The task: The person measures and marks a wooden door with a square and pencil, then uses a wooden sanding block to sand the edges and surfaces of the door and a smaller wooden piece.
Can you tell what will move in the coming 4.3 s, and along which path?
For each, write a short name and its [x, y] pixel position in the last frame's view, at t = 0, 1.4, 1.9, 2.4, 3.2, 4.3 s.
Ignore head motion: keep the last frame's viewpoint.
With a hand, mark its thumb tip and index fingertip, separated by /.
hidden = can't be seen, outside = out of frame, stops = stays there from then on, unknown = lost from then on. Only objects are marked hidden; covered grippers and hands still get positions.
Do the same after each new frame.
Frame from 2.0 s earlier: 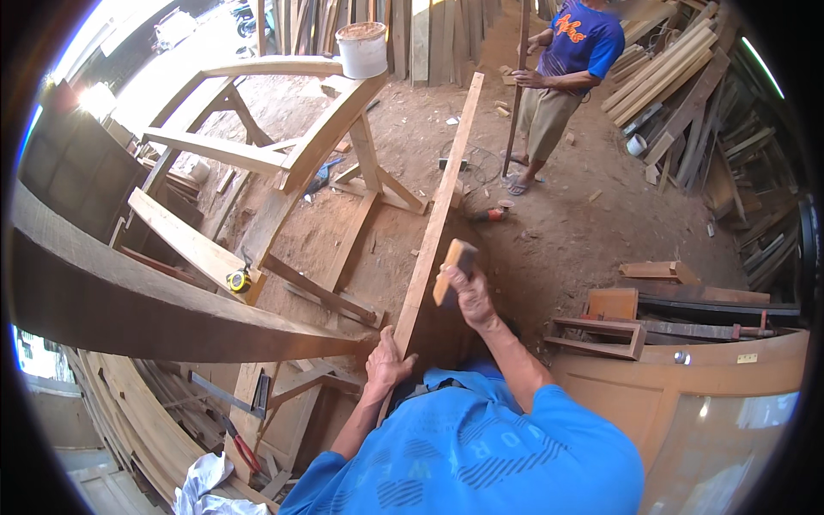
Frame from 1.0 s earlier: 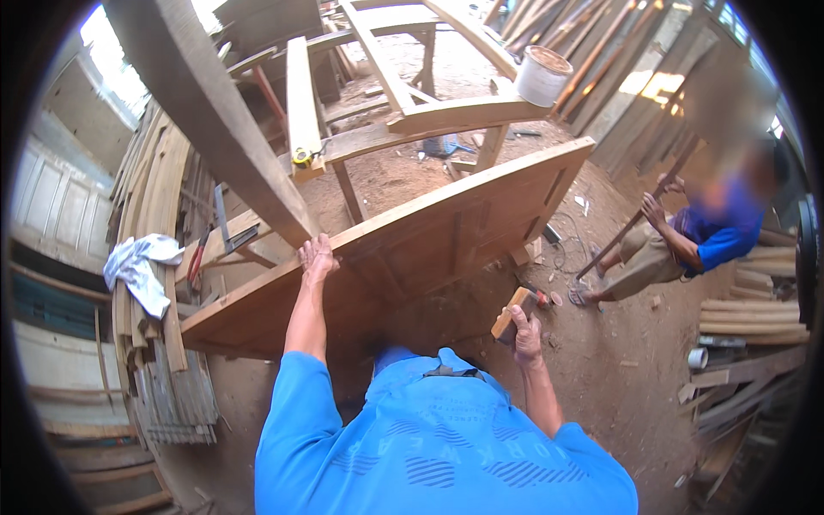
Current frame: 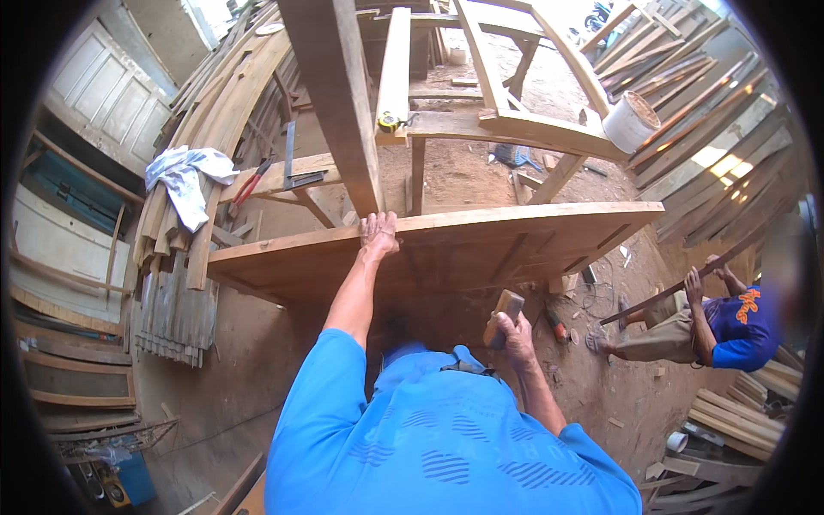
wooden sanding block: [503, 318] [478, 232] [477, 231] [474, 229] [478, 265] [489, 271]
brown panelled wooden door: [444, 257] [444, 257] [444, 257] [444, 257] [498, 259] [461, 255]
left hand: [397, 243]/[391, 221] [399, 238]/[396, 215] [405, 228]/[415, 216] [398, 218]/[404, 205] [426, 247]/[424, 256] [386, 270]/[390, 253]
right hand: [498, 317]/[499, 307] [475, 249]/[492, 210] [470, 253]/[484, 208] [470, 250]/[482, 208] [469, 288]/[485, 246] [505, 267]/[497, 261]

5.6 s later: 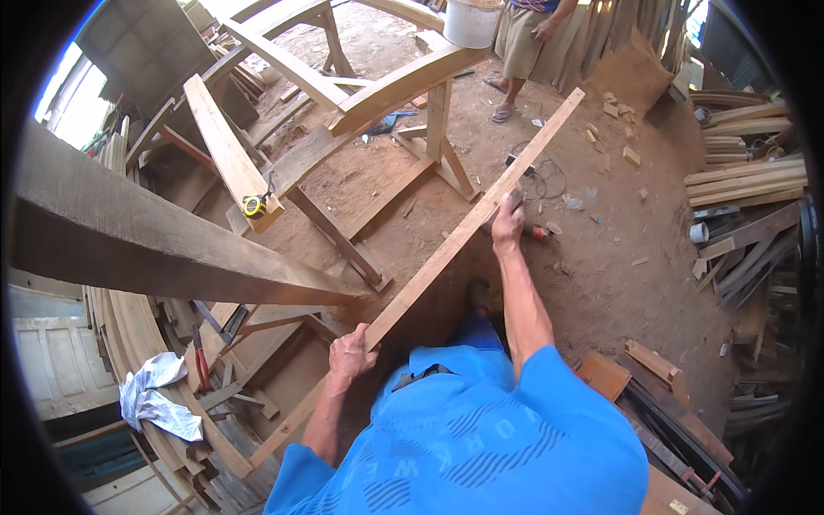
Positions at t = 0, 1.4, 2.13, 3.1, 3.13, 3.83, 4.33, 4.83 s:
wooden sanding block: [511, 202] [453, 216] [449, 148] [501, 198] [500, 199] [461, 267] [464, 286] [475, 274]
brown panelled wooden door: [431, 270] [436, 264] [439, 255] [430, 253] [430, 254] [428, 276] [438, 287] [440, 279]
left hand: [378, 346]/[367, 330] [381, 345]/[363, 328] [376, 345]/[360, 327] [386, 323]/[366, 314] [386, 323]/[366, 315] [389, 335]/[390, 302] [400, 346]/[398, 312] [400, 348]/[397, 314]
right hand: [507, 195]/[509, 190] [466, 216]/[438, 223] [447, 131]/[426, 144] [506, 182]/[495, 175] [507, 187]/[496, 180] [465, 259]/[477, 244] [451, 284]/[474, 273] [462, 271]/[488, 264]

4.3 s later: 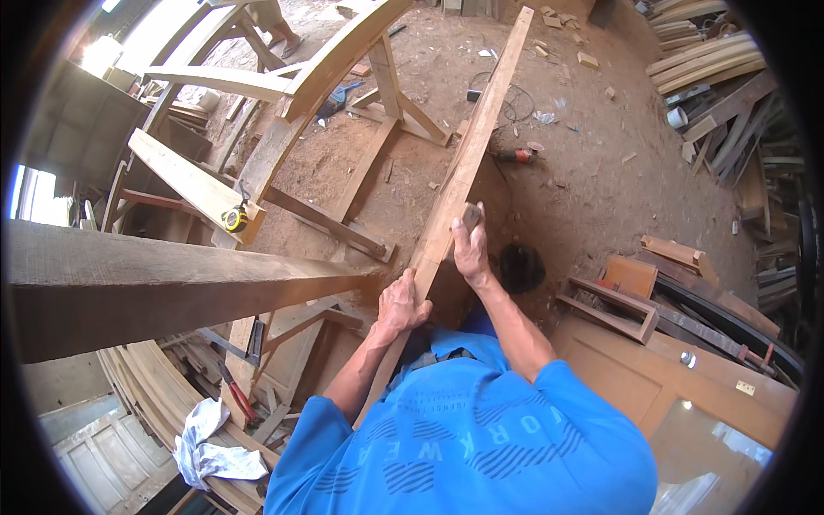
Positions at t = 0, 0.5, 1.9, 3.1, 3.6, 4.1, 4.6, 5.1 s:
wooden sanding block: [470, 221] [476, 206] [460, 258] [397, 334] [427, 247] [427, 235] [439, 207] [442, 185]
brown panelled wooden door: [444, 232] [444, 223] [448, 214] [447, 230] [445, 236] [447, 218] [460, 195] [459, 186]
left hand: [427, 304]/[413, 270] [428, 306]/[413, 273] [426, 287]/[416, 262] [382, 346]/[397, 286] [428, 257]/[419, 231] [429, 240]/[421, 213] [439, 214]/[431, 190] [441, 196]/[433, 174]
right hand: [457, 223]/[475, 205] [463, 207]/[486, 193] [447, 252]/[469, 231] [437, 257]/[432, 249] [463, 190]/[479, 174] [472, 172]/[475, 168] [483, 155]/[475, 157] [466, 155]/[459, 161]

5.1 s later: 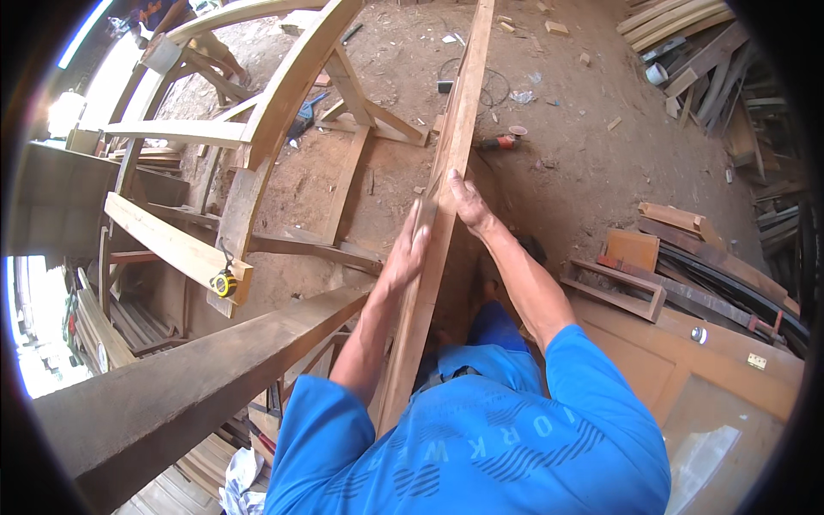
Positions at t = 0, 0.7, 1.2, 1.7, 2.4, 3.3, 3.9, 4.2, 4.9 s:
wooden sanding block: [425, 216] [425, 204] [420, 233] [416, 243] [418, 333] [444, 253] [439, 194] [453, 249] [458, 270]
brown panelled wooden door: [444, 206] [442, 212] [440, 227] [449, 227] [454, 308] [417, 305] [400, 305] [370, 333] [328, 380]
left hand: [426, 231]/[413, 204] [430, 218]/[416, 192] [425, 250]/[410, 220] [417, 258]/[405, 229] [431, 338]/[422, 315] [410, 353]/[390, 317] [374, 361]/[346, 356] [346, 378]/[323, 384] [328, 368]/[305, 370]
right hand: [446, 173]/[440, 176] [449, 168]/[441, 176] [445, 176]/[443, 175] [444, 176]/[443, 200] [435, 373]/[413, 309] [427, 269]/[434, 244] [438, 186]/[429, 179] [450, 235]/[442, 234] [449, 263]/[446, 263]

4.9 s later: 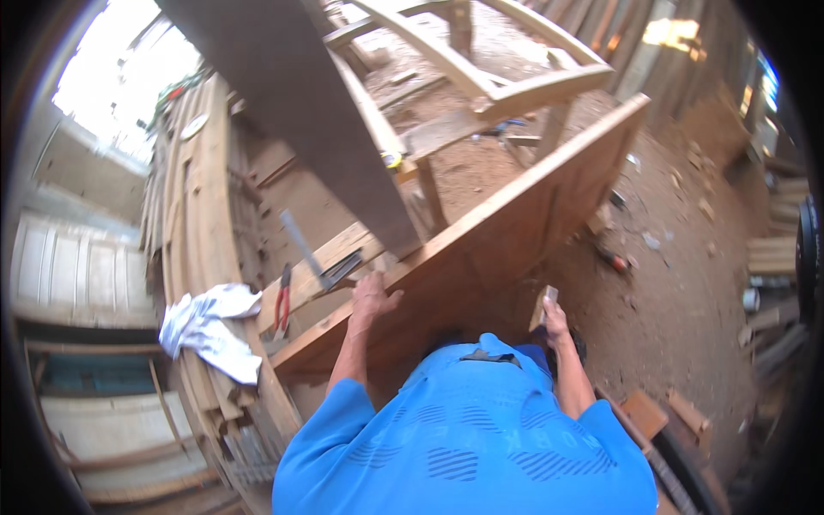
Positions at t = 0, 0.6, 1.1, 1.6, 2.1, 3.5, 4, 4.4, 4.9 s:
wooden sanding block: [543, 309] [535, 306] [538, 312] [529, 305] [533, 303] [337, 365] [378, 390] [407, 400] [435, 335]
metal try square: [313, 261] [313, 261] [301, 264] [263, 286] [264, 283] [321, 382] [343, 405] [374, 408] [410, 312]
red-handled pliers: [282, 303] [282, 303] [282, 303] [282, 309] [282, 315] [357, 417] [402, 428] hidden hidden
yellow tape measure: [391, 160] [391, 160] [391, 160] [391, 160] hidden hidden hidden hidden [552, 232]
left hand: [396, 293]/[376, 279] [350, 274]/[345, 255] [330, 267]/[327, 262] [299, 277]/[290, 271] [297, 274]/[286, 268] [339, 384]/[329, 361] [361, 400]/[356, 380] [388, 404]/[391, 387] [425, 326]/[436, 319]
right hand: [544, 297]/[537, 299] [532, 297]/[529, 299] [536, 303]/[532, 306] [523, 302]/[524, 303] [532, 294]/[524, 297] [352, 378]/[355, 359] [404, 182]/[401, 156] [399, 194]/[393, 179] [553, 220]/[546, 219]

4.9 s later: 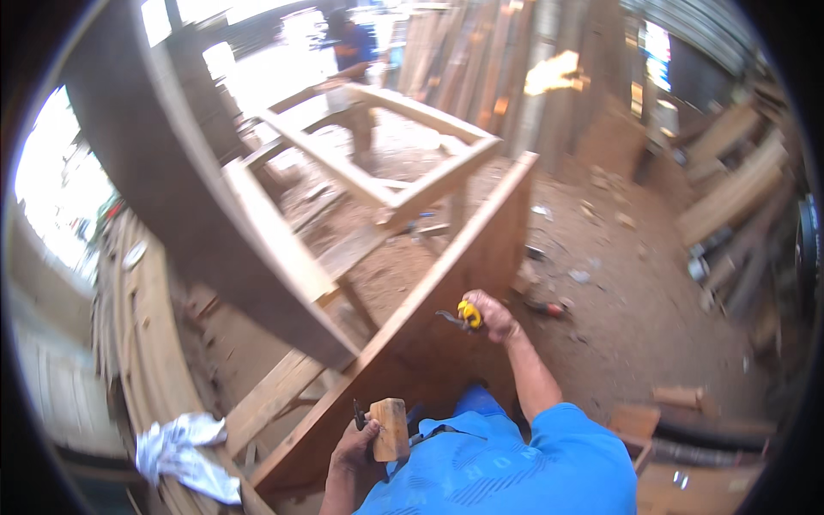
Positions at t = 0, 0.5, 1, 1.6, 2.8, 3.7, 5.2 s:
wooden sanding block: [389, 429] [508, 365] [633, 332] [661, 281] [698, 245] [716, 233] [697, 178]
metal try square: [360, 415] [498, 340] [630, 306] [659, 262] [695, 233] [714, 224] [692, 174]
red-handled pliers: hidden hidden [622, 342] [651, 282] [698, 245] [714, 225] [701, 183]
yellow tape measure: [469, 314] [547, 416] [593, 393] [644, 361] [709, 295] hidden hidden
left hand: [377, 423]/[386, 415] [514, 354]/[514, 356] [635, 320]/[635, 324] [663, 270]/[661, 278] [699, 238]/[698, 245] [717, 227]/[715, 232] [697, 174]/[693, 176]
right hand: [469, 302]/[463, 303] [538, 416]/[540, 420] [601, 406]/[600, 417] [640, 354]/[634, 365] [705, 290]/[703, 300] [701, 288]/[697, 299] [693, 207]/[693, 211]

